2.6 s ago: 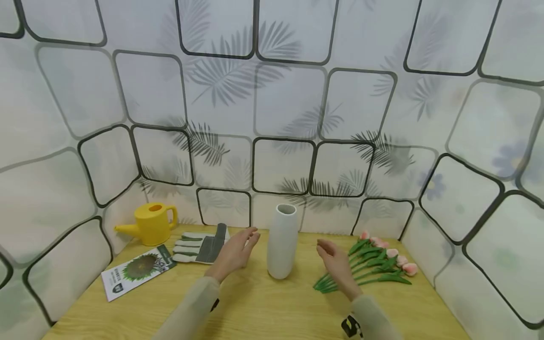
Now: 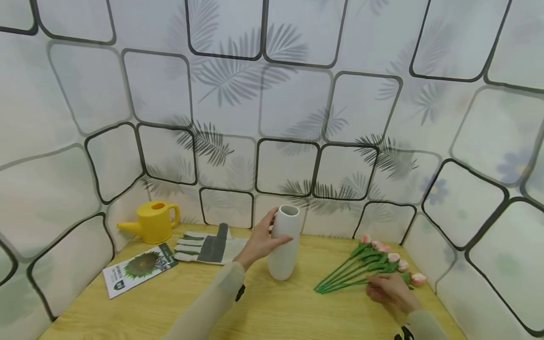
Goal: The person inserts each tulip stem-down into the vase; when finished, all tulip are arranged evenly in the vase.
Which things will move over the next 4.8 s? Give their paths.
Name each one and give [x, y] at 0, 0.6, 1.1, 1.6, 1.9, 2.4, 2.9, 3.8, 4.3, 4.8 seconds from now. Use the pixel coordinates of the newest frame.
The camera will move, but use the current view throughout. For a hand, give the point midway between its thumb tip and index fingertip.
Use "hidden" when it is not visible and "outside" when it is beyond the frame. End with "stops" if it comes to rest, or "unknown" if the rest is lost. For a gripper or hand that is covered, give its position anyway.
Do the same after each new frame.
pink tulip: [384, 280] [379, 267] [376, 248] [372, 242] [372, 238] [372, 223] [370, 207] [364, 189] [356, 179] [340, 172]
right hand: [366, 270] [364, 260] [362, 249] [358, 241] [359, 234] [361, 221] [360, 205] [350, 189] [341, 181] [324, 179]

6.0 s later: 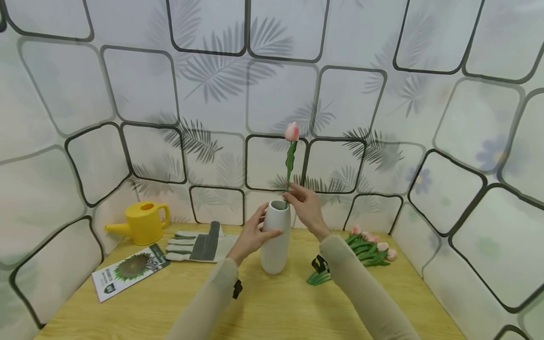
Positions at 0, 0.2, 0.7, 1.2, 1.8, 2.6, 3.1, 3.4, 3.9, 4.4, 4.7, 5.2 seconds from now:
pink tulip: [289, 172] [285, 173] [281, 174] [277, 196] stops
right hand: [286, 188] [284, 190] [282, 194] [281, 195] [287, 196] [312, 224] [329, 236] [340, 244] [354, 255] [361, 263] [364, 266] [365, 269]

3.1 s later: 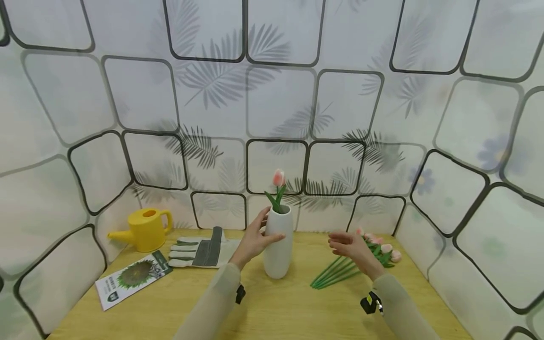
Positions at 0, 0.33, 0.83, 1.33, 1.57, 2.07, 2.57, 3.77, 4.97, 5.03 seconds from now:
pale pink tulip: [357, 271] [357, 271] [357, 271] [357, 271] [357, 271] [357, 271] [363, 261] [355, 244] [362, 216] [361, 214]
right hand: [331, 238] [343, 245] [357, 256] [365, 264] [367, 268] [368, 270] [365, 259] [363, 244] [367, 215] [367, 213]

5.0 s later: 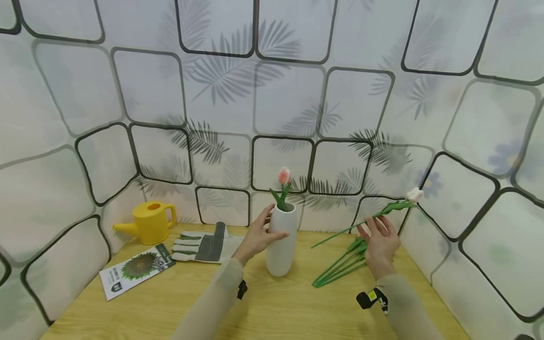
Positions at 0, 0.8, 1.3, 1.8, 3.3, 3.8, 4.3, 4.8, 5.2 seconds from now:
pale pink tulip: [374, 216] [369, 198] [364, 189] [357, 178] [311, 182] [296, 186] [288, 188] [281, 197] [283, 198]
right hand: [372, 214] [367, 195] [363, 187] [353, 176] [306, 185] [293, 195] [286, 200] stops

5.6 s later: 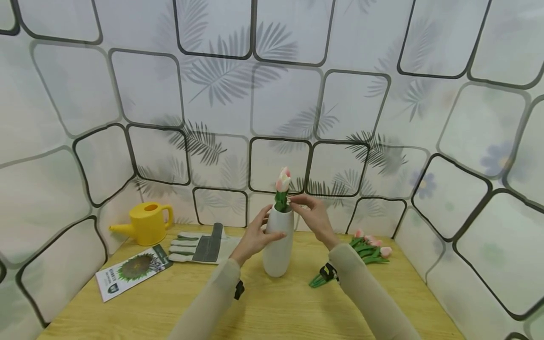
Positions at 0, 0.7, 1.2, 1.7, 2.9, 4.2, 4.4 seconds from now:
right hand: [290, 202] [300, 213] [308, 226] [319, 236] [354, 259] [363, 256] [364, 252]

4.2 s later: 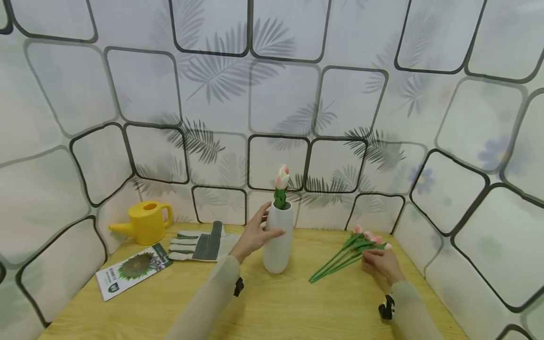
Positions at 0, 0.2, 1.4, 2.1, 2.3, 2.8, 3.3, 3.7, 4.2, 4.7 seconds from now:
pale pink tulip: [362, 256] [363, 253] [352, 230] [355, 207] [356, 200] [354, 188] [348, 177] [340, 172] [329, 167] [306, 180]
right hand: [362, 252] [363, 248] [353, 226] [355, 203] [356, 197] [353, 185] [345, 175] [337, 170] [323, 168] [300, 183]

